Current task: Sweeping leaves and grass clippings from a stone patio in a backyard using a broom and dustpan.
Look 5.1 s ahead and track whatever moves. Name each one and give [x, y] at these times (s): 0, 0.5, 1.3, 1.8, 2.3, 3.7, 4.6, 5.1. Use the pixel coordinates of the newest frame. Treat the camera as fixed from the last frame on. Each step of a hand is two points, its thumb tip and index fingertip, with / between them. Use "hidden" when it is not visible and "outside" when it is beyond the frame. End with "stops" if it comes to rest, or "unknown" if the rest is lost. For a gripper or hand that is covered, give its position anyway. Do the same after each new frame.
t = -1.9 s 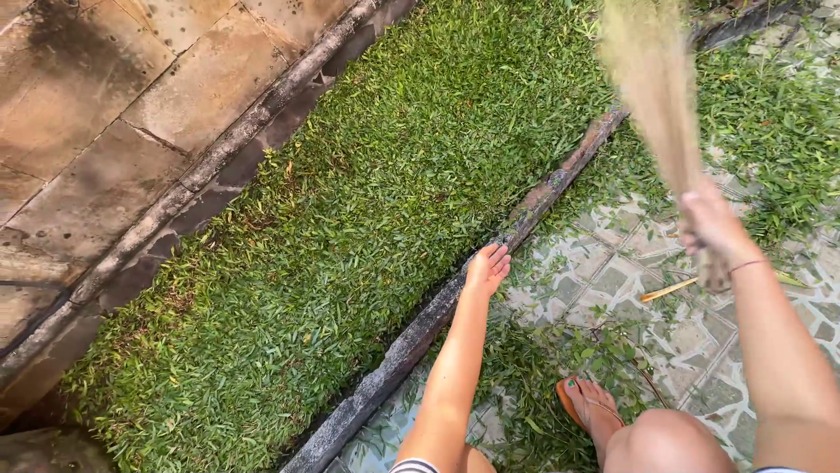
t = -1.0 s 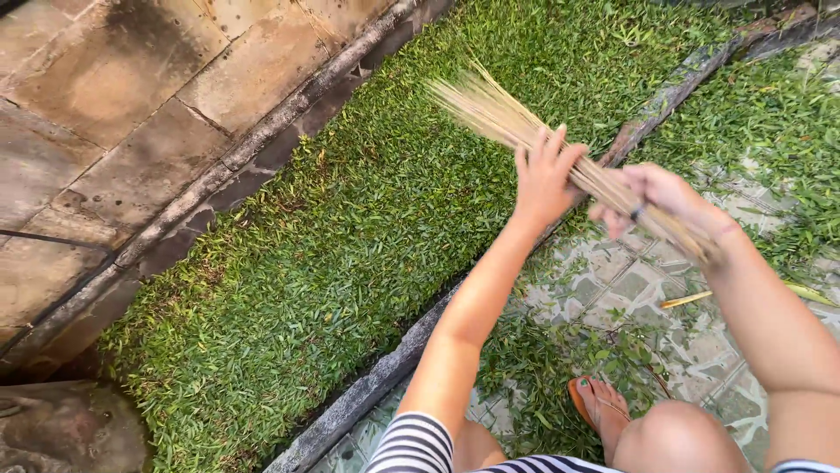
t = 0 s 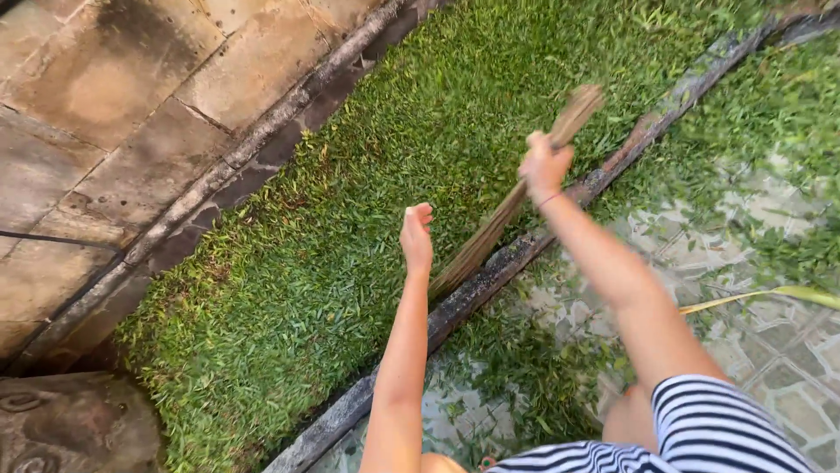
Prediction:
straw stick hand broom: [517, 197] [676, 93] [747, 63] [611, 124] [715, 67] [697, 61] [713, 43] [701, 88]
left hand: [407, 210]/[426, 206] [440, 196]/[459, 195] [446, 194]/[462, 193] [459, 188]/[473, 189] [463, 189]/[477, 191] [478, 186]/[494, 190] [478, 191]/[491, 194] [495, 201]/[511, 209]
right hand: [533, 131]/[539, 144] [711, 26]/[715, 39] outside/[823, 3] [633, 62]/[639, 73] [751, 11]/[760, 18] [716, 15]/[727, 23] outside/[756, 4] [766, 18]/[777, 25]

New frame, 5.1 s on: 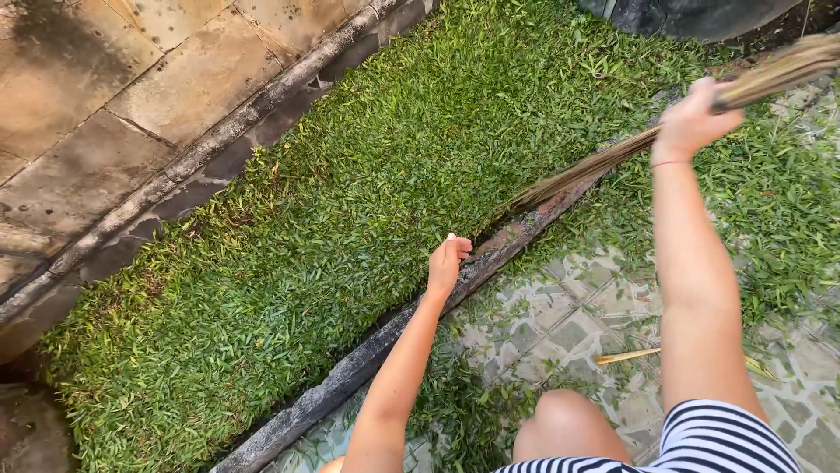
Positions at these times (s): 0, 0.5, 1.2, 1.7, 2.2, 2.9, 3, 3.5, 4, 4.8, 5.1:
straw stick hand broom: [650, 138] [581, 153] [557, 212] [601, 186] [615, 193] [577, 158] [617, 155] [519, 155] [642, 133] [545, 203] [521, 233]
left hand: [451, 236]/[468, 244] [477, 228]/[503, 240] [548, 295]/[543, 280] [514, 280]/[518, 276] [513, 279]/[516, 275] [509, 280]/[510, 276] [503, 278]/[504, 274] [512, 274]/[513, 270] [496, 276]/[497, 272] [516, 263]/[498, 228] [501, 254]/[476, 202]
right hand: [709, 78]/[719, 85] [565, 145]/[564, 143] [552, 240]/[552, 245] [599, 223]/[599, 225] [614, 233]/[617, 229] [567, 185]/[566, 187] [599, 180]/[597, 184] [520, 191]/[520, 192] [597, 155]/[593, 162] [572, 221]/[561, 203] [566, 229]/[514, 216]

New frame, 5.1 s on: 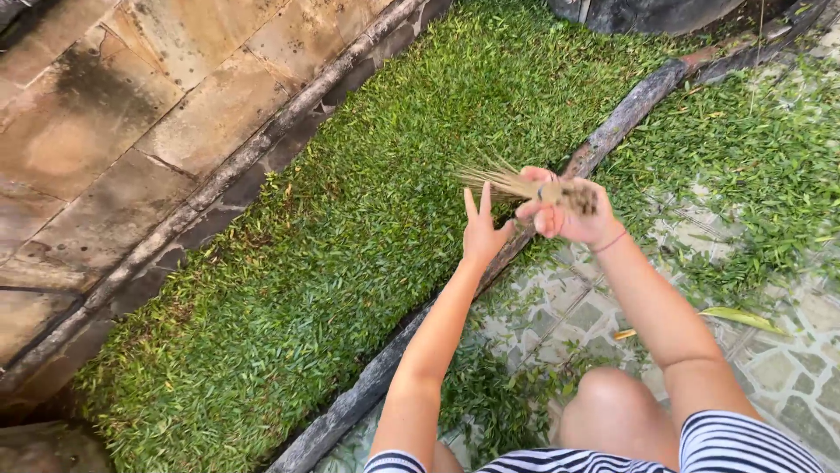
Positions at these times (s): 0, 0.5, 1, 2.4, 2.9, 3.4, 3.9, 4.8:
straw stick hand broom: [528, 188] [490, 187] [424, 184] [529, 127] [704, 3] [677, 52] outside outside
left hand: [512, 225]/[483, 180] [459, 236]/[443, 206] [399, 243]/[383, 220] [487, 247]/[478, 244] [523, 238]/[514, 234] [541, 266]/[508, 244] [549, 268]/[509, 246] [553, 266]/[511, 244]
right hand: [566, 176]/[520, 175] [477, 179]/[482, 172] [416, 137]/[423, 157] [519, 87]/[525, 96] outside outside/[697, 7] outside outside

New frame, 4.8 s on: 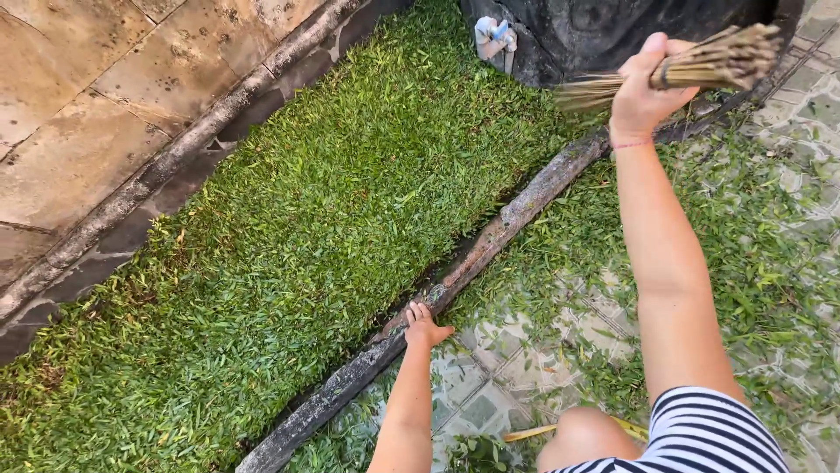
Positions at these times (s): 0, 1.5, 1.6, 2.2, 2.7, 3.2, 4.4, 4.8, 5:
straw stick hand broom: [650, 81] [523, 187] [557, 196] [548, 208] [529, 238] [624, 181] [648, 167] [663, 247] [658, 276]
right hand: [656, 39]/[655, 50] [508, 197]/[520, 185] [516, 208]/[538, 200] [520, 234]/[550, 219] [506, 259]/[530, 244] [589, 188]/[631, 184] [627, 184]/[627, 178] [643, 258]/[641, 222] [645, 292]/[653, 250]

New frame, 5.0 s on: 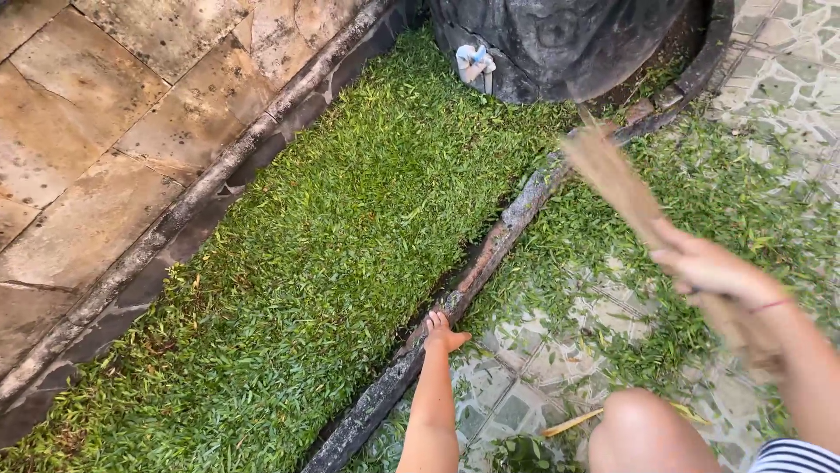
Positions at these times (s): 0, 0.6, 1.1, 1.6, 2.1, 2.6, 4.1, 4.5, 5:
straw stick hand broom: [663, 243] [683, 233] [623, 201] [604, 209] [582, 172] [460, 197] [607, 63] [587, 99] [565, 96]
left hand: [472, 337]/[437, 310] [473, 339]/[438, 312] [477, 339]/[442, 309] [472, 343]/[436, 315] [469, 331]/[436, 307] [468, 349]/[431, 324] stops
right hand: [653, 259]/[654, 221] [658, 251]/[672, 230] [586, 217]/[601, 206] [599, 219]/[604, 196] [567, 173]/[568, 172] [442, 174]/[451, 189] [598, 51]/[604, 63] [577, 85]/[577, 97] [547, 76]/[552, 87]

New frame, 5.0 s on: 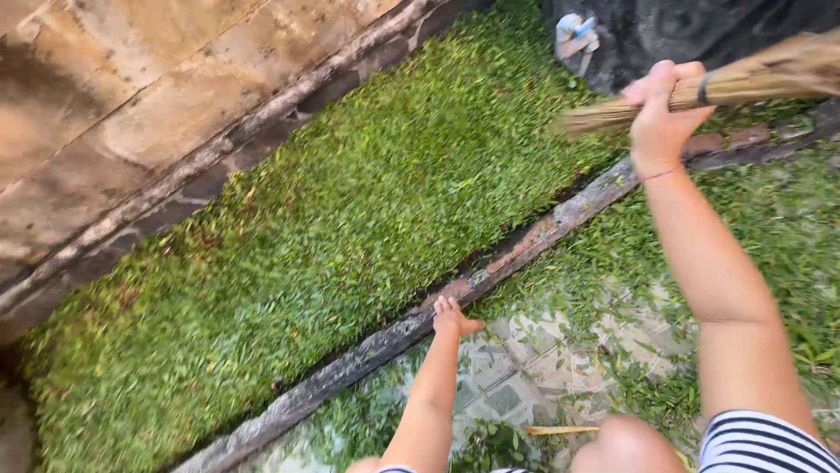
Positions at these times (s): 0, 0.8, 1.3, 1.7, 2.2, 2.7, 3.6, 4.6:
straw stick hand broom: [682, 96] [585, 147] [411, 222] [404, 236] [404, 236] [404, 236] [404, 236] [488, 210]
left hand: [485, 325]/[449, 296] [430, 331]/[424, 322] [411, 347]/[391, 326] [426, 360]/[393, 333] [431, 358]/[398, 333] [432, 359]/[402, 334] [437, 359]/[405, 334] [433, 356]/[404, 327]
right hand: [666, 63]/[667, 78] [582, 116]/[592, 116] [441, 205]/[444, 225] [449, 283]/[467, 277] [452, 280]/[464, 279] [470, 266]/[483, 270] [426, 289]/[431, 287] [523, 245]/[541, 239]

